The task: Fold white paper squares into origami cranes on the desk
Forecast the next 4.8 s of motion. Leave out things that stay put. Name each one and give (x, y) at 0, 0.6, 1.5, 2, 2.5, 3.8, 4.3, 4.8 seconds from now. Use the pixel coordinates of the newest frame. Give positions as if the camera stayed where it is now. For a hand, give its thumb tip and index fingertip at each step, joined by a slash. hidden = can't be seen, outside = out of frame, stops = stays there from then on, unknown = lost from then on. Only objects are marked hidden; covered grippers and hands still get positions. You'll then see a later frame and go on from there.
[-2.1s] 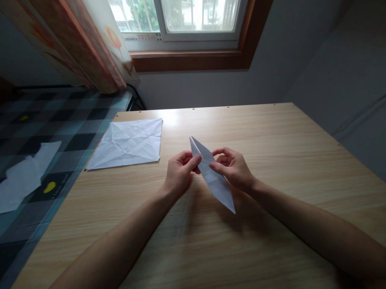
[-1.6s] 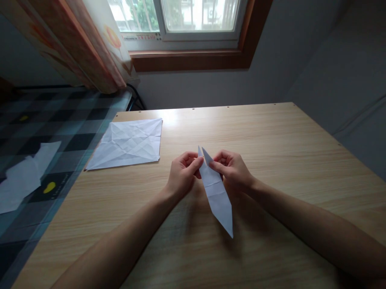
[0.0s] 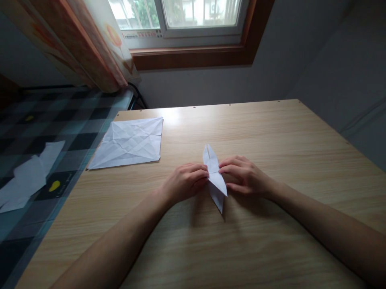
white origami paper crane: (214, 177) (213, 175) (213, 172) (212, 174) (212, 174) (205, 173) (210, 181) (210, 163)
left hand: (208, 180)/(209, 180) (207, 175)/(205, 178) (207, 169)/(202, 170) (209, 169)/(210, 168) (214, 173)/(210, 168) (206, 162)/(198, 153) (198, 175)/(206, 177) (207, 172)/(203, 179)
right hand: (228, 184)/(220, 176) (220, 173)/(218, 176) (215, 168)/(221, 172) (215, 164)/(220, 155) (219, 164)/(219, 146) (219, 172)/(211, 171) (218, 177)/(217, 181) (213, 174)/(220, 177)

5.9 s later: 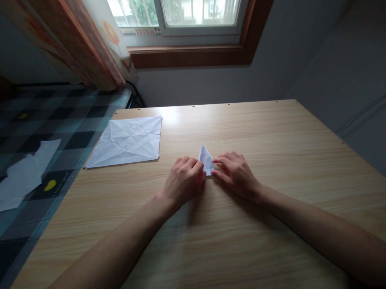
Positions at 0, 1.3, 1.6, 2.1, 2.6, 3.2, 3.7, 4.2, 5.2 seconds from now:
white origami paper crane: (206, 163) (206, 165) (206, 165) (205, 164) (204, 163) (208, 152) (208, 148) (206, 151) (204, 158)
left hand: (203, 171)/(202, 174) (204, 172)/(205, 154) (205, 172)/(205, 154) (206, 173)/(205, 154) (206, 174)/(203, 151) (200, 162)/(200, 160) (202, 159)/(198, 160) unknown
right hand: (212, 171)/(213, 165) (213, 170)/(207, 165) (214, 171)/(210, 168) (211, 170)/(207, 160) (212, 169)/(205, 154) (203, 164)/(209, 157) (203, 167)/(208, 160) (203, 176)/(207, 164) (206, 163)/(214, 159)

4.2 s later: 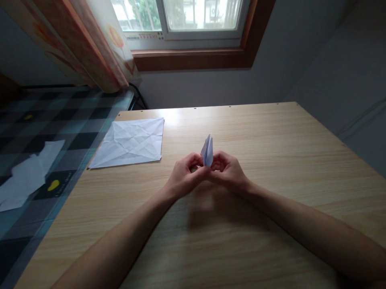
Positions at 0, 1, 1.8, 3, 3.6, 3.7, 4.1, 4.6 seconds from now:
white origami paper crane: (207, 153) (206, 159) (208, 164) (207, 166) (207, 167) (207, 168) (201, 167) (203, 170)
right hand: (205, 177)/(209, 165) (208, 164)/(216, 160) (213, 163)/(212, 169) (211, 166)/(214, 168) (210, 165)/(215, 161) (210, 164)/(215, 161) (209, 162)/(212, 161) (213, 162)/(211, 150)

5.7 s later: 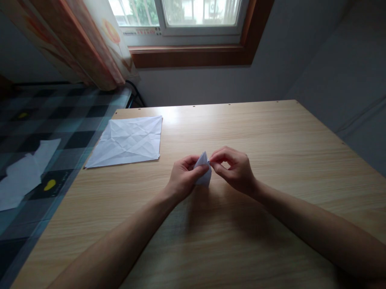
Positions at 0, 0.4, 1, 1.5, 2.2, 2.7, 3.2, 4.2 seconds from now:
white origami paper crane: (203, 169) (202, 172) (201, 170) (208, 163) (208, 170) (209, 172) (204, 161) (211, 152)
left hand: (209, 166)/(206, 164) (210, 166)/(206, 165) (210, 164)/(203, 162) (208, 167)/(197, 173) (209, 170)/(208, 182) (205, 173)/(200, 181) (190, 155)/(190, 166) (184, 150)/(179, 156)
right hand: (213, 164)/(211, 165) (212, 167)/(210, 167) (208, 172)/(208, 169) (213, 168)/(219, 170) (207, 179)/(213, 172) (215, 164)/(218, 170) (225, 154)/(226, 158) (234, 147)/(239, 149)

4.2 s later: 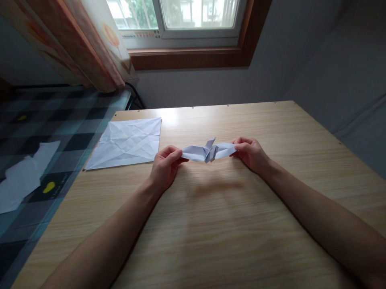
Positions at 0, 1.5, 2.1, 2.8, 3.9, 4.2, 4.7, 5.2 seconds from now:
white origami paper crane: (209, 153) (207, 162) (209, 157) (211, 152) (214, 154) (214, 154) (208, 159) (207, 155)
left hand: (183, 151)/(178, 157) (197, 159)/(191, 168) (192, 155)/(186, 163) (191, 152)/(184, 161) (193, 158)/(189, 169) (192, 161)/(186, 171) (197, 162)/(191, 166) (196, 162)/(193, 165)
right hand: (233, 148)/(237, 150) (222, 159)/(219, 163) (226, 155)/(225, 158) (227, 142)/(230, 149) (231, 143)/(235, 149) (231, 146)/(235, 151) (225, 148)/(230, 154) (227, 148)/(232, 156)

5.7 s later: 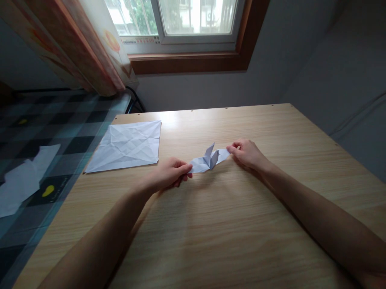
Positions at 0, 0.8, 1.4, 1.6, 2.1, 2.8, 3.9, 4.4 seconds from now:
white origami paper crane: (209, 161) (207, 163) (238, 132) (269, 122) (282, 124) (284, 123) (283, 128) (283, 128)
left hand: (196, 167)/(190, 179) (191, 153)/(187, 175) (189, 152)/(187, 163) (187, 152)/(186, 163) (189, 157)/(186, 164) (189, 159)/(186, 166) (148, 162)/(140, 150) (150, 165)/(147, 164)
right hand: (228, 148)/(231, 154) (228, 153)/(232, 145) (244, 131)/(246, 134) (274, 123)/(275, 123) (283, 128)/(288, 126) (284, 127)/(293, 125) (266, 129)/(278, 123) (235, 152)/(239, 144)

